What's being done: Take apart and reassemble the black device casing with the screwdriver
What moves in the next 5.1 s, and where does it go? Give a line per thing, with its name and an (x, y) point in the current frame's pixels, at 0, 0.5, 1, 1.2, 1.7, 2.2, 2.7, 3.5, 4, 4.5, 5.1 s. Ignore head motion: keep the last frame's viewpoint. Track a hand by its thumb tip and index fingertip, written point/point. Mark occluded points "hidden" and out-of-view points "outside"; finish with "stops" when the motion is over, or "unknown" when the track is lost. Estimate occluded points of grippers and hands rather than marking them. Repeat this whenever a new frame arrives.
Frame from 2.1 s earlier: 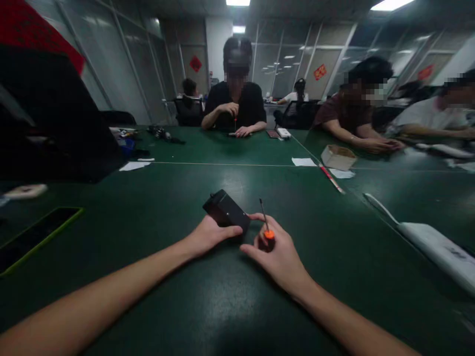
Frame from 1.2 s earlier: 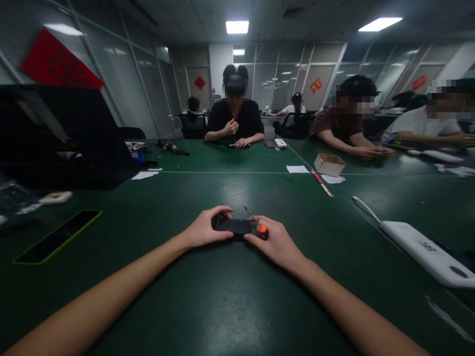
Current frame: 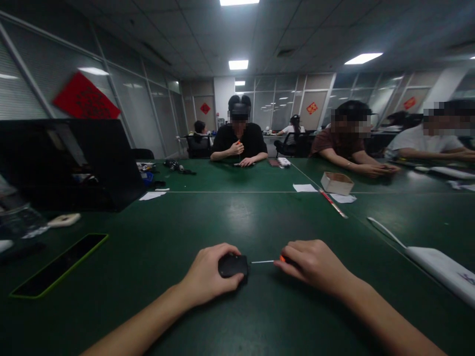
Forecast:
black device casing with green circuit board: (232, 270) (231, 269) (229, 268) (229, 266) (231, 270) (230, 267) (232, 271) (234, 274) (237, 279) stops
flat black casing cover: (232, 264) (231, 264) (229, 262) (228, 261) (230, 265) (230, 262) (231, 265) (232, 270) (234, 273) (230, 274) (229, 272)
orange and black screwdriver: (284, 259) (281, 261) (278, 263) (278, 260) (281, 264) (279, 261) (280, 261) (279, 262) (272, 268) (265, 268) (263, 266)
left hand: (240, 276)/(241, 259) (240, 275)/(240, 254) (241, 276)/(241, 256) (241, 272)/(240, 254) (241, 276)/(242, 259) (241, 274)/(241, 257) (242, 274)/(242, 259) (243, 283)/(245, 262) (248, 289)/(250, 266) (232, 292)/(236, 263) (224, 285)/(229, 264)
right hand: (278, 261)/(285, 263) (275, 263)/(284, 268) (269, 259)/(280, 273) (269, 258)/(279, 273) (275, 264)/(287, 271) (272, 262)/(283, 270) (274, 259)/(286, 265) (275, 259)/(288, 263) (264, 275)/(269, 269) (265, 269)/(264, 261) (263, 265)/(261, 260)

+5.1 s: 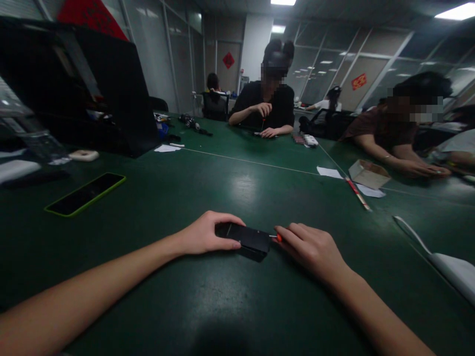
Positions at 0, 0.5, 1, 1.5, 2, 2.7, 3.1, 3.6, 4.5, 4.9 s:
black device casing with green circuit board: (246, 244) (248, 245) (250, 246) (247, 244) (253, 241) (290, 233) (287, 228) (280, 223) (274, 224) (268, 224)
flat black casing cover: (246, 236) (247, 238) (247, 238) (228, 194) (222, 193) (233, 206) (251, 208) (251, 212) (257, 217) (254, 222)
orange and black screwdriver: (281, 238) (273, 234) (270, 232) (284, 228) (262, 215) stops
left hand: (241, 247)/(246, 229) (241, 251)/(249, 230) (241, 251)/(249, 229) (222, 197)/(233, 202) (218, 195)/(235, 195) (232, 207)/(244, 206) (248, 207)/(259, 209) (251, 218)/(258, 213) (261, 233)/(261, 214) (268, 247)/(265, 208)
right hand: (281, 238)/(278, 232) (276, 234)/(271, 227) (273, 237)/(266, 231) (282, 237)/(281, 225) (253, 255)/(259, 235) (300, 215)/(273, 213) (287, 215)/(275, 213) (284, 221)/(285, 199) (266, 229)/(286, 200) (260, 232)/(275, 203)

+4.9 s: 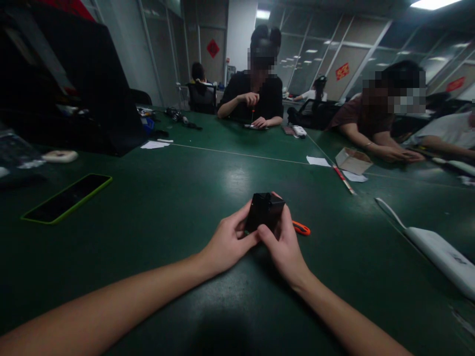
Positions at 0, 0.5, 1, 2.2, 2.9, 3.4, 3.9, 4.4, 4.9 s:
black device casing with green circuit board: (265, 214) (265, 227) (270, 223) (251, 220) (235, 199) (232, 195) (233, 198) (235, 200) (237, 200)
flat black casing cover: (252, 213) (265, 225) (270, 221) (251, 218) (236, 197) (236, 194) (238, 197) (241, 199) (243, 200)
orange and black screwdriver: (298, 226) (298, 226) (298, 226) (298, 226) (283, 219) (279, 220) (279, 224) (278, 233) (279, 230)
left hand: (267, 235)/(261, 198) (260, 228)/(261, 209) (262, 245)/(265, 214) (246, 209)/(239, 190) (247, 209)/(241, 202) (244, 214)/(237, 199) (245, 214)/(238, 199) (243, 216)/(238, 194) (244, 216)/(239, 193)
right hand: (258, 221)/(270, 193) (270, 213)/(269, 202) (282, 206)/(274, 202) (268, 219)/(263, 214) (275, 227)/(278, 217) (277, 228)/(273, 221) (278, 232)/(271, 225) (274, 232)/(265, 240) (275, 233)/(268, 230)

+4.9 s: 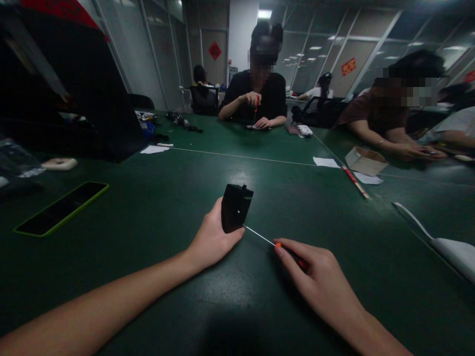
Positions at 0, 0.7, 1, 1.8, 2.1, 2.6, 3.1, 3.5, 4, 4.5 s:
black device casing with green circuit board: (236, 209) (236, 208) (236, 208) (241, 216) (239, 213) (240, 213) (239, 212) (240, 212) (240, 213) (246, 234)
flat black casing cover: (243, 210) (242, 209) (242, 209) (248, 217) (246, 213) (247, 213) (246, 212) (247, 213) (250, 214) (255, 233)
orange and black screwdriver: (284, 248) (280, 253) (294, 240) (282, 255) (284, 254) (284, 253) (283, 256) (285, 256) (293, 248) (295, 251)
left hand: (244, 227)/(239, 201) (245, 226)/(238, 199) (243, 215)/(239, 201) (248, 226)/(244, 209) (246, 222)/(243, 208) (247, 223)/(243, 205) (245, 225)/(240, 199) (245, 225)/(241, 199) (250, 229)/(250, 212) (252, 251)/(249, 221)
right hand: (279, 249)/(271, 243) (273, 255)/(267, 248) (285, 243)/(279, 234) (276, 256)/(267, 243) (279, 254)/(269, 243) (280, 255)/(271, 243) (280, 242)/(266, 244) (280, 259)/(269, 245) (265, 254)/(277, 255) (269, 255)/(271, 241)

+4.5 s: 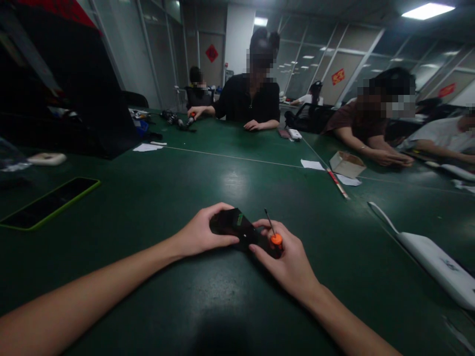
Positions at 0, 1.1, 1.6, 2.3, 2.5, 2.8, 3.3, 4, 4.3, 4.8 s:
black device casing with green circuit board: (234, 226) (238, 235) (238, 235) (242, 250) (241, 250) (239, 249) (233, 242) (256, 228) (264, 234) (264, 235)
flat black casing cover: (242, 225) (238, 230) (239, 230) (241, 243) (241, 243) (237, 230) (211, 198) (226, 208) stops
orange and black screwdriver: (276, 240) (297, 235) (267, 236) (262, 236) (262, 235) (277, 226) (297, 240) stops
left hand: (238, 241)/(237, 215) (247, 238)/(250, 223) (249, 243)/(249, 223) (247, 261)/(253, 233) (247, 261)/(252, 234) (246, 244)/(247, 224) (203, 186)/(222, 193) (223, 198)/(239, 200) (228, 205)/(243, 206) (233, 215)/(238, 207)
right hand: (253, 245)/(256, 232) (289, 235)/(301, 242) (268, 240)/(263, 238) (261, 236)/(252, 235) (263, 238)/(256, 235) (276, 232)/(274, 227) (235, 263)/(241, 236) (263, 213)/(247, 216) (268, 211)/(251, 221) (270, 209)/(250, 217)

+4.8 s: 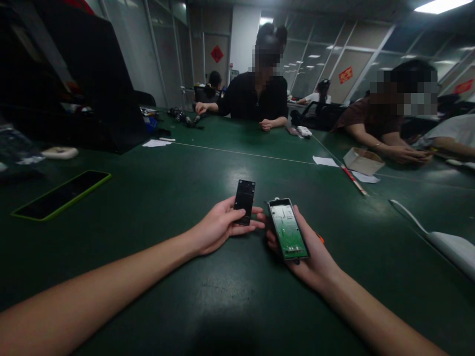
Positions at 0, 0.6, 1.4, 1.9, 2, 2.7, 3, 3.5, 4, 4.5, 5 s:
black device casing with green circuit board: (286, 230) (293, 232) (290, 227) (288, 222) (285, 215) (282, 212) (277, 214) (276, 215) (276, 215) (280, 222) (277, 223)
flat black casing cover: (243, 202) (244, 204) (245, 205) (248, 206) (250, 206) (255, 209) (259, 210) (260, 211) (261, 213) (277, 220) (274, 222)
left hand: (250, 209)/(253, 202) (245, 203)/(253, 203) (244, 206)/(254, 203) (246, 205)/(259, 204) (248, 208)/(262, 206) (257, 219)/(262, 207) (262, 224)/(263, 206) (263, 222)/(262, 208) (262, 226)/(262, 210) (268, 244)/(269, 206) (264, 244)/(262, 215)
right hand: (289, 204)/(267, 212) (293, 207)/(270, 214) (290, 205)/(268, 211) (295, 216)/(281, 201) (294, 213)/(283, 197) (282, 218)/(289, 192) (274, 220)/(285, 192) (271, 221)/(286, 192) (269, 226)/(284, 194) (291, 207)/(278, 201) (289, 209)/(275, 205)

